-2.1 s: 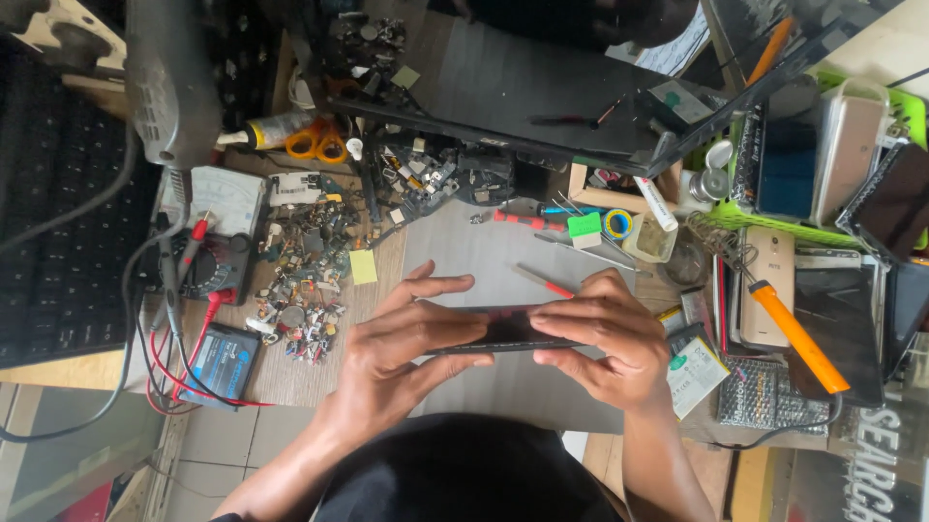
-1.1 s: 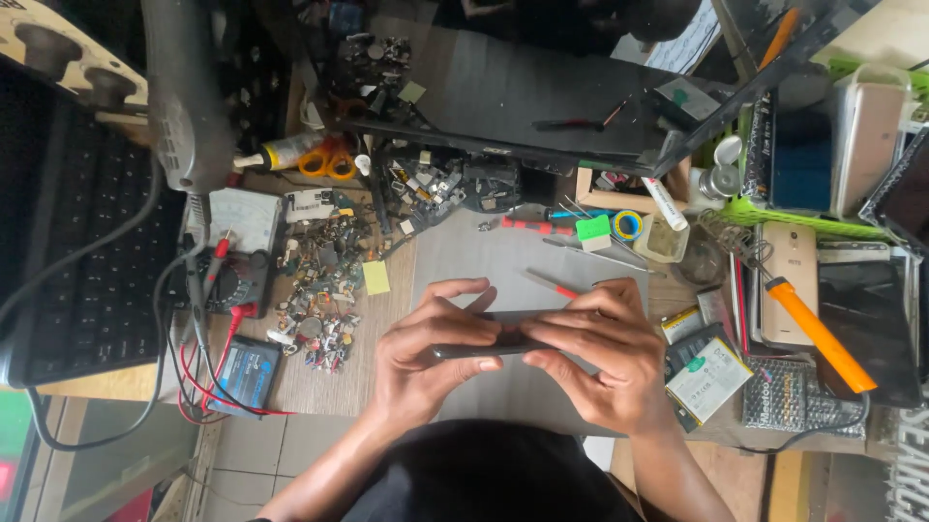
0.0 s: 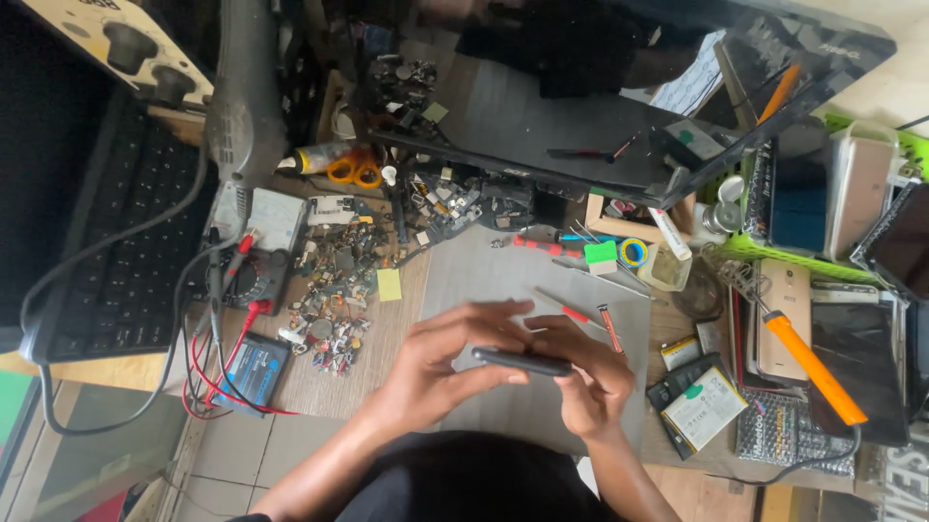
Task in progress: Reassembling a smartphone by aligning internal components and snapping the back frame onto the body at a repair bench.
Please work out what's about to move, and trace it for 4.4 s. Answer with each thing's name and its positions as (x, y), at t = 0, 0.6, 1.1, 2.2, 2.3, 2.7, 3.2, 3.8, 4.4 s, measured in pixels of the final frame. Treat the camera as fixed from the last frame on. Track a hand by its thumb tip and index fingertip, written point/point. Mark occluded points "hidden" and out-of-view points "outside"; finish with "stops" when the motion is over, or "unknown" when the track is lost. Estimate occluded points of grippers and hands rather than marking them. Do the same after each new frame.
black smartphone: (523, 360) (533, 352) (545, 335) (507, 315) (506, 312) (470, 327) (494, 317) (493, 314) (655, 398)
left hand: (520, 382)/(520, 352) (538, 370)/(549, 347) (532, 369)/(548, 337) (483, 295)/(459, 244) (485, 301)/(462, 246) (381, 272)/(447, 230) (442, 252)/(469, 267) (468, 283)/(442, 269) (560, 437)/(567, 307)
right hand: (565, 376)/(538, 345) (574, 369)/(551, 349) (534, 364)/(555, 346) (545, 350)/(546, 370) (536, 348)/(537, 354) (532, 388)/(524, 360) (549, 364)/(539, 345) (530, 357)/(542, 345) (651, 479)/(667, 380)

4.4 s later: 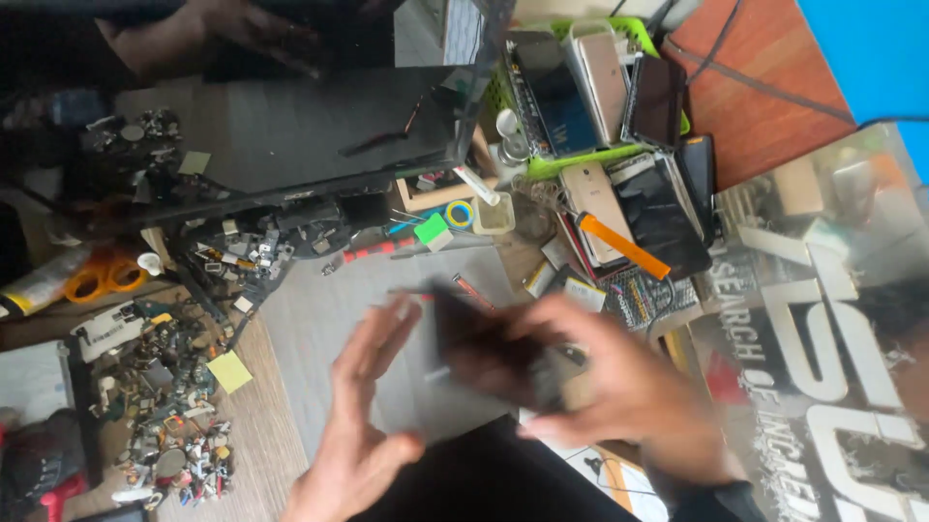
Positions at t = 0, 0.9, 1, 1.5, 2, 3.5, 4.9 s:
black smartphone: (493, 355) (699, 92) (700, 91) (675, 91) (669, 95) (680, 52) (658, 88)
left hand: (411, 454)/(374, 319) (390, 354)/(392, 344) (392, 352)/(392, 343) (390, 352)/(392, 346) (390, 351)/(393, 344) (380, 352)/(384, 343) (381, 352)/(385, 340)
right hand: (518, 430)/(497, 333) (685, 107)/(733, 68) (681, 106)/(712, 93) (647, 105)/(698, 75) (633, 108)/(713, 35) (666, 86)/(670, 40) (622, 98)/(673, 62)

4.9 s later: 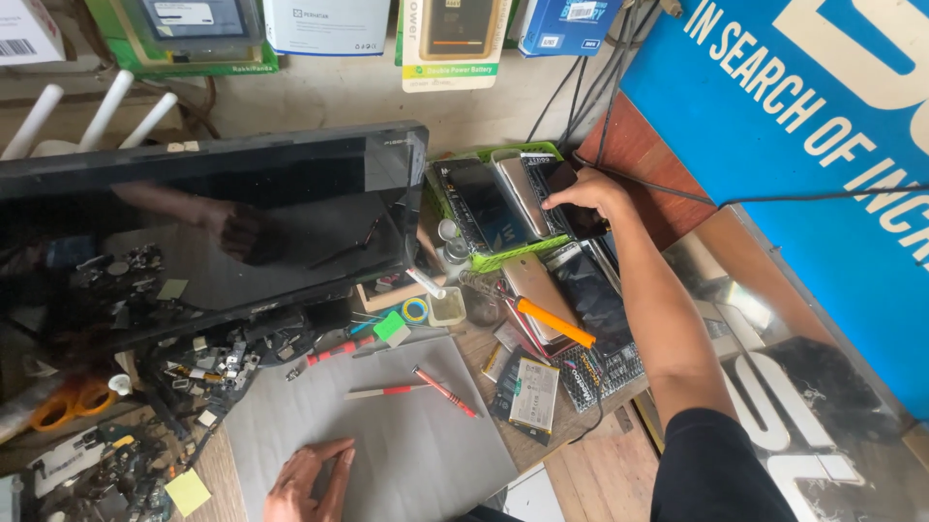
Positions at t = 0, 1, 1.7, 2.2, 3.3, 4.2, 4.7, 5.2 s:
black smartphone: (569, 196) (478, 345) (452, 398) (453, 406) (576, 187) (579, 181) (577, 187) (571, 192)
dark phone with glossy screen: hidden (474, 364) (452, 425) (454, 433) hidden hidden hidden hidden
left hand: (347, 454)/(351, 441) (410, 389)/(382, 356) (382, 447)/(378, 430) (392, 454)/(385, 439) (354, 444)/(360, 430) stops
right hand: (541, 207)/(579, 175) (472, 400)/(432, 323) (447, 448)/(407, 397) (450, 456)/(406, 399) (540, 192)/(561, 181) (553, 188)/(581, 170) (553, 195)/(577, 184) (541, 196)/(580, 169)

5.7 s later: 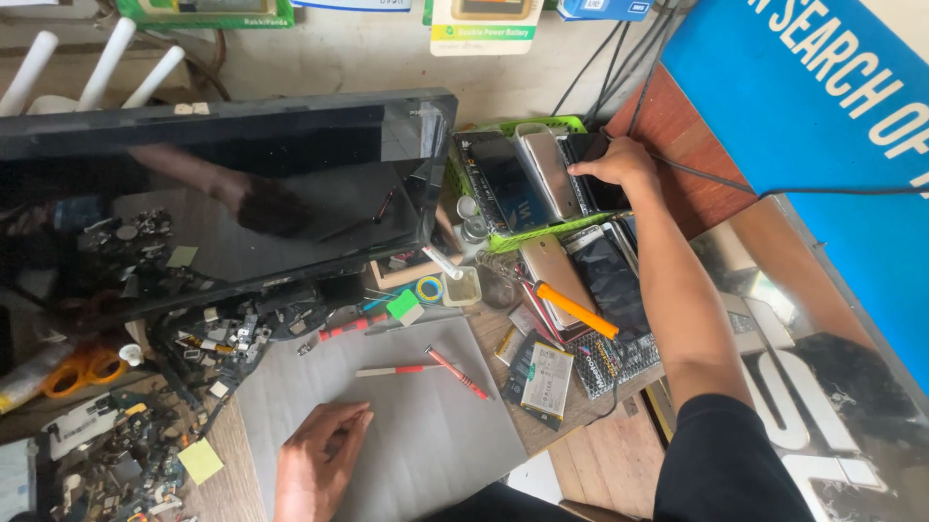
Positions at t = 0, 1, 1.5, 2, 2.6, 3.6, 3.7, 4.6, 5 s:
grey Samsung smartphone: (505, 183) (562, 237) (367, 401) (355, 422) (371, 407) (383, 424) (385, 430) (360, 450) (374, 454)
left hand: (363, 421)/(367, 409) (356, 434)/(360, 411) (322, 411)/(310, 374) (346, 430)/(322, 377) (335, 438)/(309, 381) (355, 416)/(327, 376) (356, 421)/(329, 382) (319, 432)/(322, 417) (326, 433)/(325, 411)
right hand: (567, 171)/(604, 163) (566, 321)/(585, 207) (382, 442)/(378, 381) (361, 488)/(360, 403) (397, 411)/(375, 370) (407, 420)/(372, 454) (407, 427)/(374, 449) (376, 493)/(333, 448) (380, 486)/(341, 466)

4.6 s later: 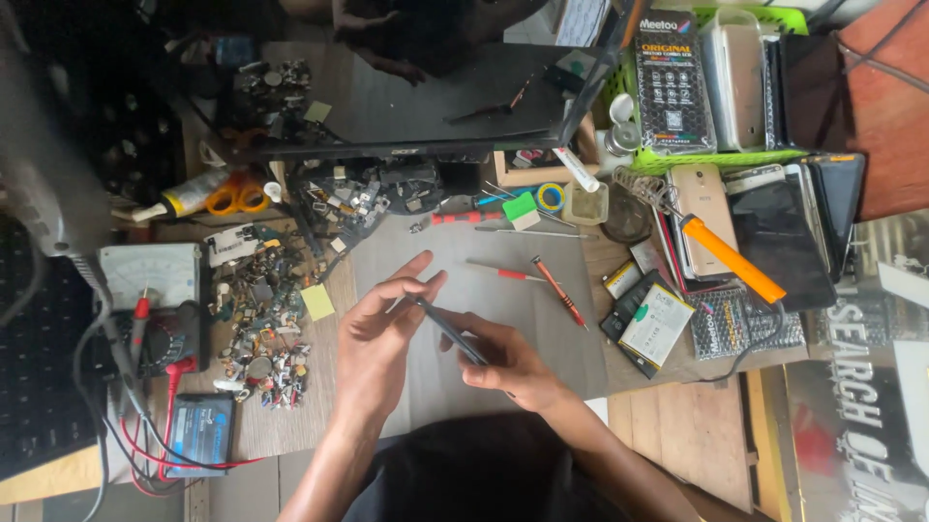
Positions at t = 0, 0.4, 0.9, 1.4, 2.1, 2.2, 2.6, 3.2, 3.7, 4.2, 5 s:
grey Samsung smartphone: (453, 332) (458, 342) (470, 336) (467, 328) (478, 332) (480, 332) (484, 329) (460, 319) (465, 327) stops
left hand: (421, 303)/(426, 290) (431, 305)/(432, 284) (421, 300)/(434, 265) (397, 286)/(423, 250) (408, 292)/(425, 249) (417, 299)/(425, 249) (435, 311)/(425, 248) (416, 307)/(418, 242) (421, 320)/(418, 246) (430, 320)/(429, 247) (427, 327)/(423, 258)
right hand: (465, 375)/(430, 322) (468, 370)/(433, 341) (519, 332)/(449, 338) (519, 312)/(446, 345) (528, 303)/(473, 345) (528, 304)/(470, 339) (524, 309)/(470, 329) (492, 323)/(451, 330) (491, 333)/(455, 359) (492, 337)/(460, 367) (497, 320)/(478, 374)

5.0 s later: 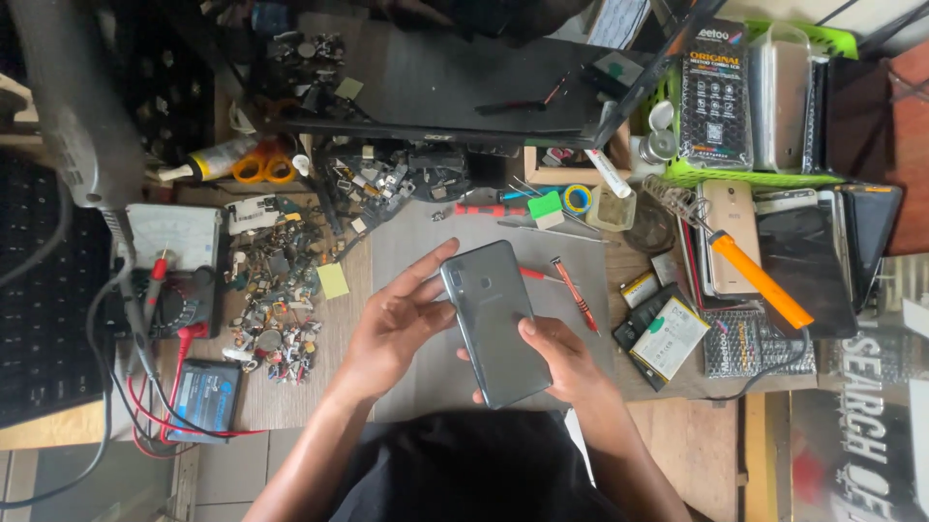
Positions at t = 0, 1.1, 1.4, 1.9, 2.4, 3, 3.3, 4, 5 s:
grey Samsung smartphone: (496, 323) (410, 326) (390, 331) (338, 335) (439, 341) (427, 342) (422, 348) stops
small metal pin tool: hidden hidden hidden hidden hidden hidden (261, 158) (444, 293) (445, 257)
left hand: (451, 316)/(454, 246) (402, 302)/(442, 289) (382, 311)/(426, 275) (330, 328)/(365, 270) (481, 373)/(449, 292) (440, 319)/(414, 312) (325, 286)/(321, 275) (431, 306)/(427, 298) (435, 272)/(445, 276)
right hand: (524, 316)/(500, 369) (446, 335)/(456, 348) (443, 350)/(441, 328) (501, 309)/(510, 271) (508, 300)/(506, 277) (317, 215)/(337, 191) (264, 178)/(280, 172) (453, 263)/(473, 294) (460, 243)/(462, 246)

